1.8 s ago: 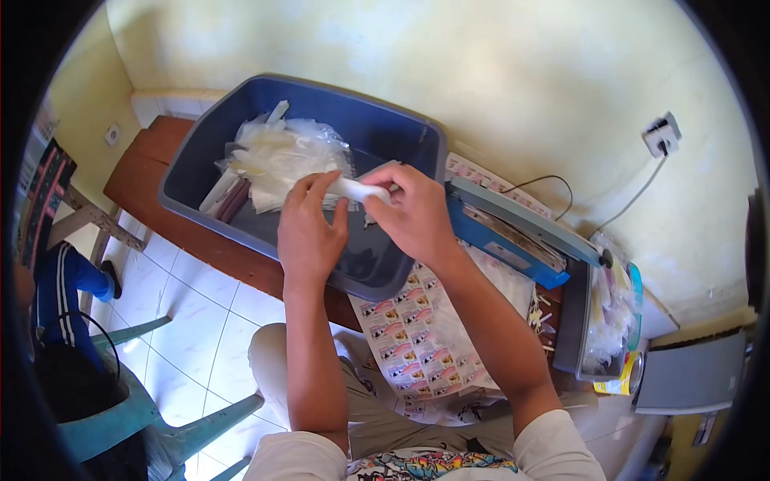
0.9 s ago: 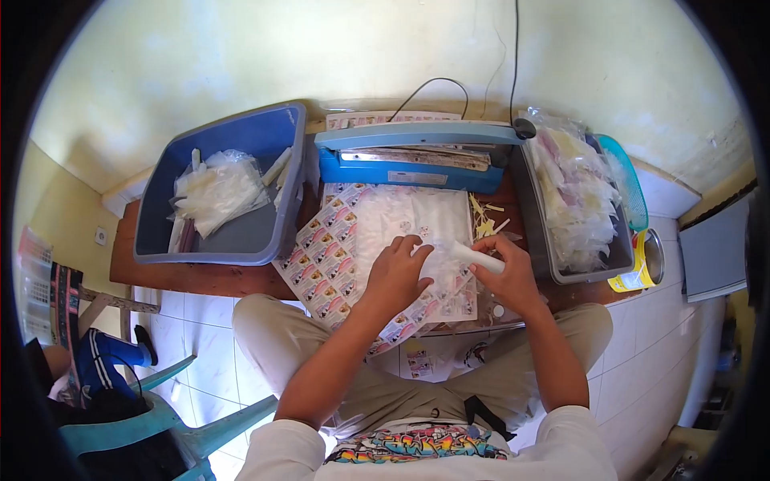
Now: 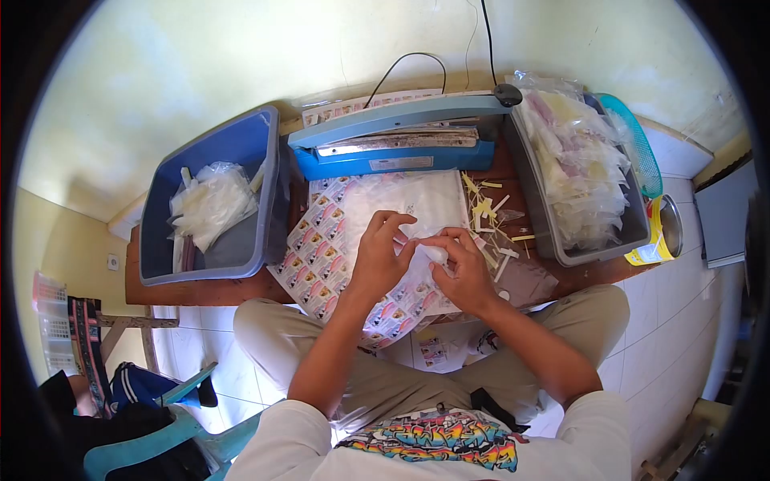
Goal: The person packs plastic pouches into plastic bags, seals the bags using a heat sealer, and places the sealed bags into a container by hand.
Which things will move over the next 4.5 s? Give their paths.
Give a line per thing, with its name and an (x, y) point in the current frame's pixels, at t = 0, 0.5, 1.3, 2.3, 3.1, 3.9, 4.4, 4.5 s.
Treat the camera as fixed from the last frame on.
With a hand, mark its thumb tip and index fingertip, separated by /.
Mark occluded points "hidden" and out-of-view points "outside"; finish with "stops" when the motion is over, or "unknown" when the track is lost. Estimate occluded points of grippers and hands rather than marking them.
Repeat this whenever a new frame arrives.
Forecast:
left hand: (417, 241)/(414, 221) (399, 249)/(393, 223) (383, 255)/(388, 227) (400, 247)/(395, 221) (387, 233)/(387, 211) (180, 212)/(179, 202) (177, 241)/(177, 230) (182, 240)/(180, 233)
right hand: (435, 270)/(426, 243) (417, 268)/(411, 245) (403, 256)/(410, 241) (427, 250)/(421, 220) (416, 231)/(415, 204) (215, 208)/(207, 178) (189, 215)/(191, 203) (190, 220)/(191, 210)

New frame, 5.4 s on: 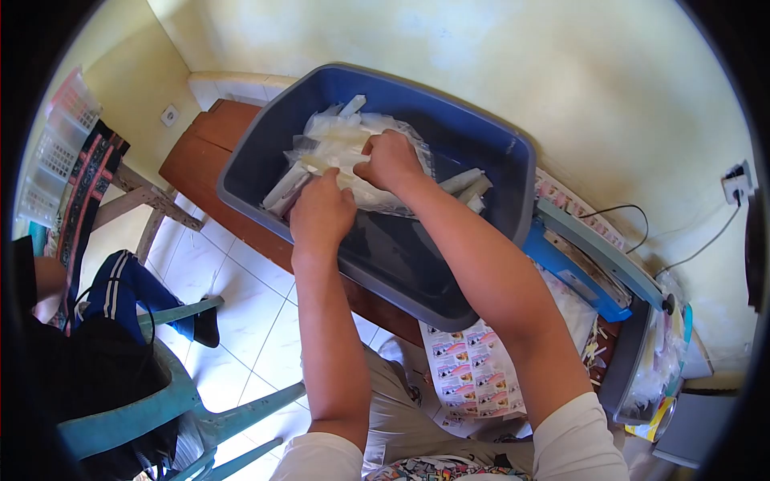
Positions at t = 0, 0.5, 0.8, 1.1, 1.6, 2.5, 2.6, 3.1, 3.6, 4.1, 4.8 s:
white plastic pouch: hidden (499, 240) (578, 346) (577, 369) (566, 384) (550, 364) hidden hidden hidden hidden hidden
clear plastic bag of white pouches: (570, 307) (570, 307) (570, 307) (570, 307) (565, 327) (564, 325) (566, 326) (564, 323) (565, 325) (567, 326) (569, 320)
left hand: (348, 195)/(335, 176) (464, 234)/(466, 202) (563, 340)/(575, 319) (535, 373)/(551, 339) (547, 358)/(546, 352) (542, 348)/(543, 339) (541, 351)/(543, 341) (539, 346)/(542, 334) (527, 351)/(543, 319) (530, 342)/(537, 323) (543, 352)/(556, 326)
right hand: (361, 167)/(368, 151) (517, 278)/(521, 248) (571, 366)/(586, 331) (571, 382)/(583, 353) (562, 396)/(572, 375) (541, 373)/(555, 361) (540, 372)/(551, 363) (539, 372)/(536, 362) (546, 376)/(546, 368) (550, 379)/(555, 361) (559, 379)/(571, 358)

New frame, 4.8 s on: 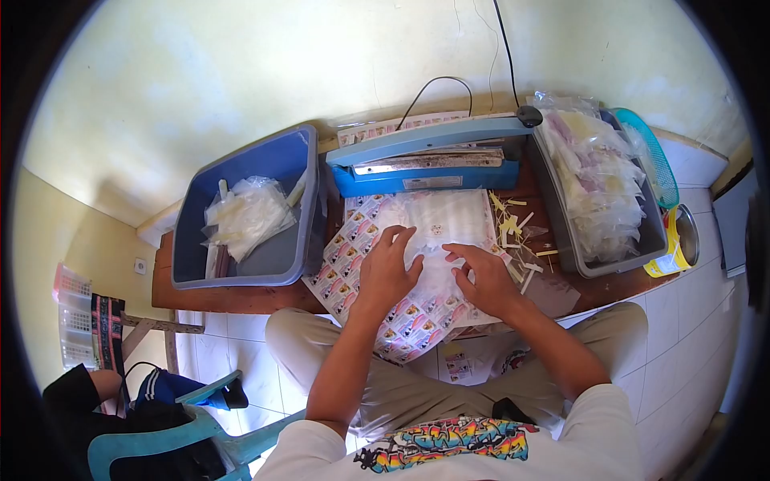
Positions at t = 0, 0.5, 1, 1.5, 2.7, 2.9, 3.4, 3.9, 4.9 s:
white plastic pouch: hidden hidden hidden hidden (218, 218) (217, 212) (264, 196) (423, 246) (440, 256)
left hand: (419, 259)/(411, 230) (380, 241)/(373, 223) (222, 220)/(218, 215) (211, 239)/(208, 234) (219, 236)/(210, 225) (219, 226)/(209, 216) (265, 203)/(259, 176) (400, 253)/(398, 219) (423, 253)/(417, 247)
right hand: (456, 274)/(445, 246) (423, 273)/(411, 249) (260, 226)/(250, 201) (224, 217)/(216, 214) (221, 223)/(216, 215) (218, 218)/(214, 209) (263, 200)/(257, 182) (428, 265)/(415, 229) (435, 265)/(441, 242)

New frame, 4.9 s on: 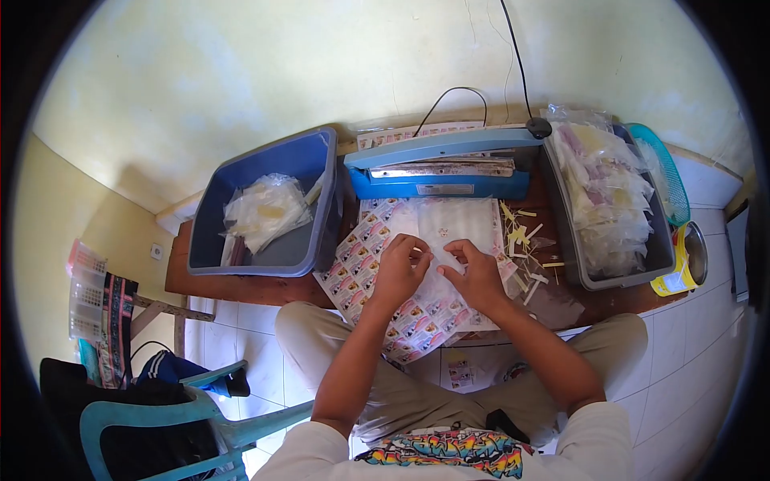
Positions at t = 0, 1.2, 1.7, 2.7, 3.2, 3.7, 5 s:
clear plastic bag of white pouches: (458, 226) (451, 225) (445, 226) (458, 230) (457, 231) (457, 231) (455, 197)
left hand: (430, 257)/(425, 250) (412, 254)/(410, 250) (422, 269)/(420, 263) (419, 267)/(429, 242) (412, 283)/(423, 260) (418, 265)/(422, 259) (405, 168)/(410, 168)
right hand: (441, 268)/(449, 247) (425, 268)/(433, 251) (438, 253)/(442, 222) (505, 259)/(505, 239) (510, 269)/(497, 252) (503, 254)/(501, 252) (506, 169)/(500, 166)

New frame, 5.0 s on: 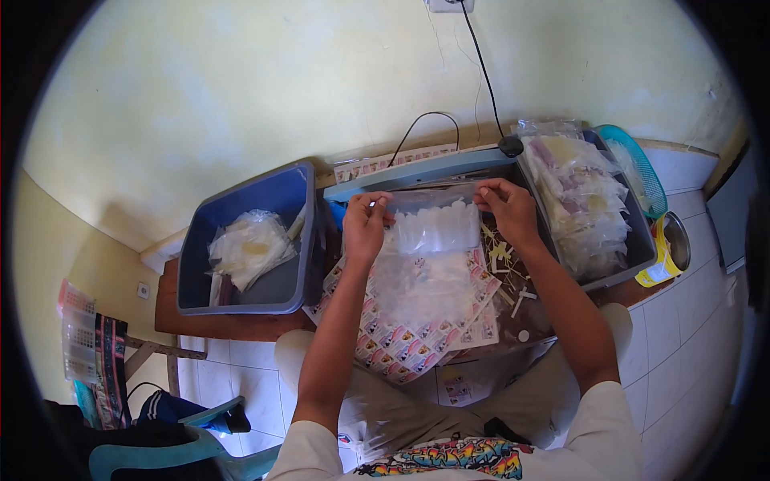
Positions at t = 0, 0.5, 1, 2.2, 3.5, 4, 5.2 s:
left hand: (384, 199)/(389, 198) (384, 199)/(389, 195) (416, 226)/(418, 216) (415, 224)/(403, 197) (422, 228)/(412, 201) (422, 226)/(410, 202) (424, 226)/(405, 198)
right hand: (481, 190)/(476, 187) (475, 183)/(468, 181) (478, 184)/(472, 180) (459, 220)/(449, 199) (508, 148)/(508, 124) (510, 148)/(491, 112) (492, 175)/(501, 133)

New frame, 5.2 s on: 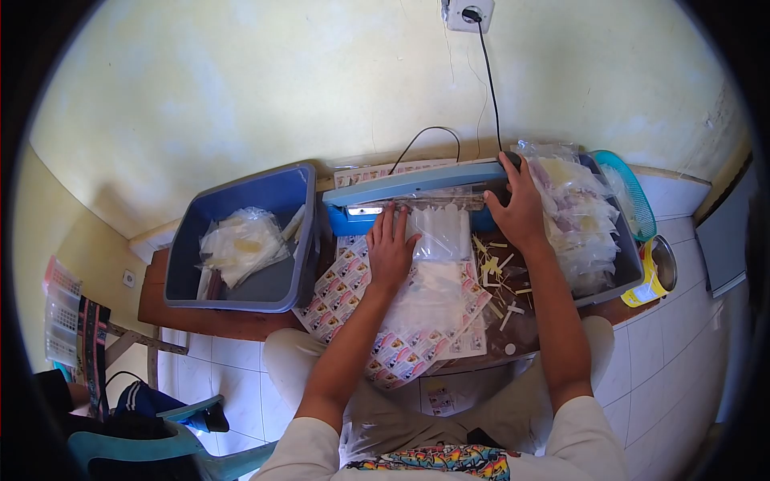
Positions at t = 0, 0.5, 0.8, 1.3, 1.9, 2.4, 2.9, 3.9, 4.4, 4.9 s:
clear plastic bag of white pouches: (437, 230) (437, 230) (436, 231) (438, 232) (432, 232) (432, 232) (430, 233) (430, 232) (430, 233) (448, 241)
left hand: (420, 236)/(404, 207) (419, 237)/(405, 210) (421, 241)/(404, 211) (418, 250)/(400, 214) (427, 258)/(406, 226) (426, 258)/(401, 227) (412, 247)/(391, 223) (398, 232)/(384, 219) (404, 235)/(394, 222) (421, 246)/(409, 232)
right hand: (491, 191)/(503, 152) (494, 198)/(502, 167) (496, 206)/(502, 174) (500, 212)/(504, 176) (501, 221)/(507, 177) (499, 223)/(505, 177) (496, 223)/(505, 177) (472, 234)/(481, 225) (456, 238)/(468, 229) (482, 252)/(494, 242)

